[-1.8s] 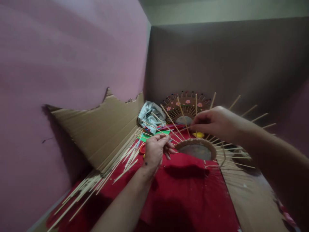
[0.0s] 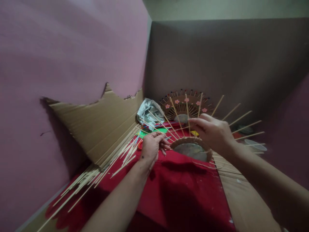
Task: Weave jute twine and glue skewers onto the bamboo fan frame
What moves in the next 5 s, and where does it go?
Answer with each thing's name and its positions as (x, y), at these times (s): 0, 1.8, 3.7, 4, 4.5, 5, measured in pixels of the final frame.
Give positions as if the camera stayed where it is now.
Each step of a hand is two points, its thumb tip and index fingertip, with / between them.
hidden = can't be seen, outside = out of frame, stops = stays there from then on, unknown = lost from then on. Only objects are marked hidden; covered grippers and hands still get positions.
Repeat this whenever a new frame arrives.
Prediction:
bamboo skewer fan frame with pale blue half-round base: (189, 139) (189, 154) (187, 157) stops
strand of jute twine: (180, 129) (173, 140) (185, 142) (176, 141) (175, 141) (173, 141)
pink hot glue gun: hidden (285, 193) (227, 160) (192, 147) (192, 147) (190, 146)
left hand: (167, 135)/(165, 136) (165, 149)/(167, 146) (177, 139)/(179, 139) (175, 137)/(178, 137) stops
right hand: (192, 125)/(189, 121) (182, 140)/(176, 139) (214, 165)/(206, 161) (190, 158)/(192, 160) (187, 157)/(190, 159) (186, 156)/(190, 159)

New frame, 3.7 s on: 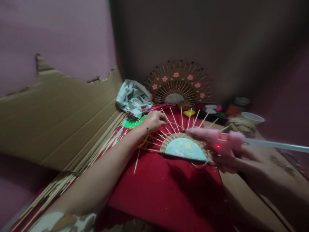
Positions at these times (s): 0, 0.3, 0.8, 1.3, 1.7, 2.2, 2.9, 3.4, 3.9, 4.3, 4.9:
strand of jute twine: (175, 126) (165, 126) (164, 126) stops
pink hot glue gun: (222, 141) (183, 131) (183, 131) (181, 130) stops
right hand: (208, 151)/(198, 147) (180, 146)/(182, 146) (176, 144)/(181, 145) (175, 143)/(180, 145) (174, 143)/(178, 143) (174, 144)/(176, 143) (175, 143)/(176, 143) (174, 144)/(176, 144) (175, 143)/(177, 143) (173, 143)/(175, 143) (174, 144)/(173, 143)

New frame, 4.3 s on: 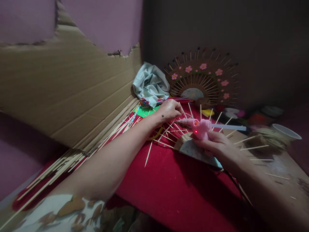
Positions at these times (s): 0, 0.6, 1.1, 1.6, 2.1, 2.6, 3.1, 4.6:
strand of jute twine: (178, 121) (178, 120) (177, 121) (178, 121) (178, 121) (185, 117) (189, 115) (189, 116)
pink hot glue gun: (199, 128) (199, 127) (199, 128) (199, 128) (199, 128) (210, 126) (216, 126) (212, 125)
right hand: (194, 142)/(196, 143) (195, 143)/(193, 141) (195, 143)/(195, 142) (194, 142)/(193, 142) (194, 142)/(190, 140) (203, 140)/(208, 144) (211, 139)/(204, 137) (208, 138)/(201, 135)

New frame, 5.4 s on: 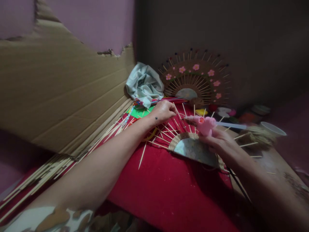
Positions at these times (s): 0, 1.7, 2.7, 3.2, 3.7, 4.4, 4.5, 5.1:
bamboo skewer fan frame with pale blue half-round base: (191, 136) (191, 136) (196, 132) (201, 141) (201, 141) (202, 140) (202, 140) (204, 149)
strand of jute twine: (182, 117) (191, 120) (178, 111) (180, 121) (179, 126) (179, 126) (179, 126) (177, 129)
pink hot glue gun: (205, 125) hidden outside stops
left hand: (174, 114)/(177, 115) (173, 118)/(172, 121) (167, 118)/(164, 112) (170, 123)/(174, 121) (173, 130)/(177, 126) (173, 130)/(176, 124) (173, 130)/(175, 125) (175, 131)/(174, 127)
right hand: (202, 136)/(194, 137) (264, 174)/(251, 164) (187, 124)/(181, 123) (191, 131)/(183, 128) (183, 127)/(182, 128) (183, 125)/(183, 128) (184, 124)/(183, 127) (184, 126)/(182, 130)

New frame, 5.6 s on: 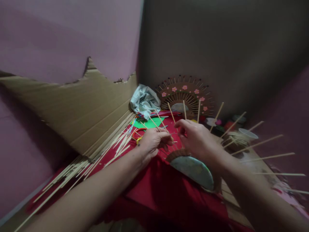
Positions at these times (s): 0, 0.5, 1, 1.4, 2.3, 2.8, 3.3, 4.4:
bamboo skewer fan frame with pale blue half-round base: (194, 152) (194, 156) (195, 157) (193, 155) (186, 156) (189, 155) (193, 156) (193, 157)
strand of jute twine: (175, 133) (186, 132) (182, 138) (183, 126) (184, 124) (188, 138) (183, 136) (182, 136)
right hand: (181, 132)/(176, 129) (198, 134)/(190, 132) (189, 144)/(191, 145) (186, 124)/(186, 127) (178, 102)/(176, 105) (209, 138)/(206, 141) (192, 140)/(185, 127) (192, 134)/(188, 135)

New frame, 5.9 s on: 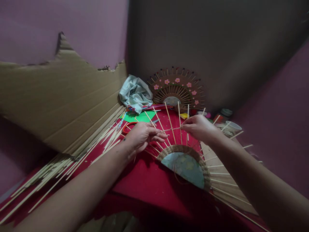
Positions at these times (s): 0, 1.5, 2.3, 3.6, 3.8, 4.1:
bamboo skewer fan frame with pale blue half-round base: (185, 148) (181, 146) (178, 143) (185, 141) (183, 140) (183, 140)
strand of jute twine: (174, 129) (175, 127) (191, 125) (173, 106) (173, 109) (188, 127)
left hand: (161, 132)/(161, 128) (178, 126)/(172, 113) (172, 123)/(165, 111) (171, 124)/(168, 111) (171, 123)/(166, 111) (170, 122)/(165, 111)
right hand: (181, 127)/(181, 132) (179, 126)/(178, 124) (213, 125)/(212, 131) (177, 90)/(176, 92) (186, 95)/(184, 98) (208, 139)/(203, 143)

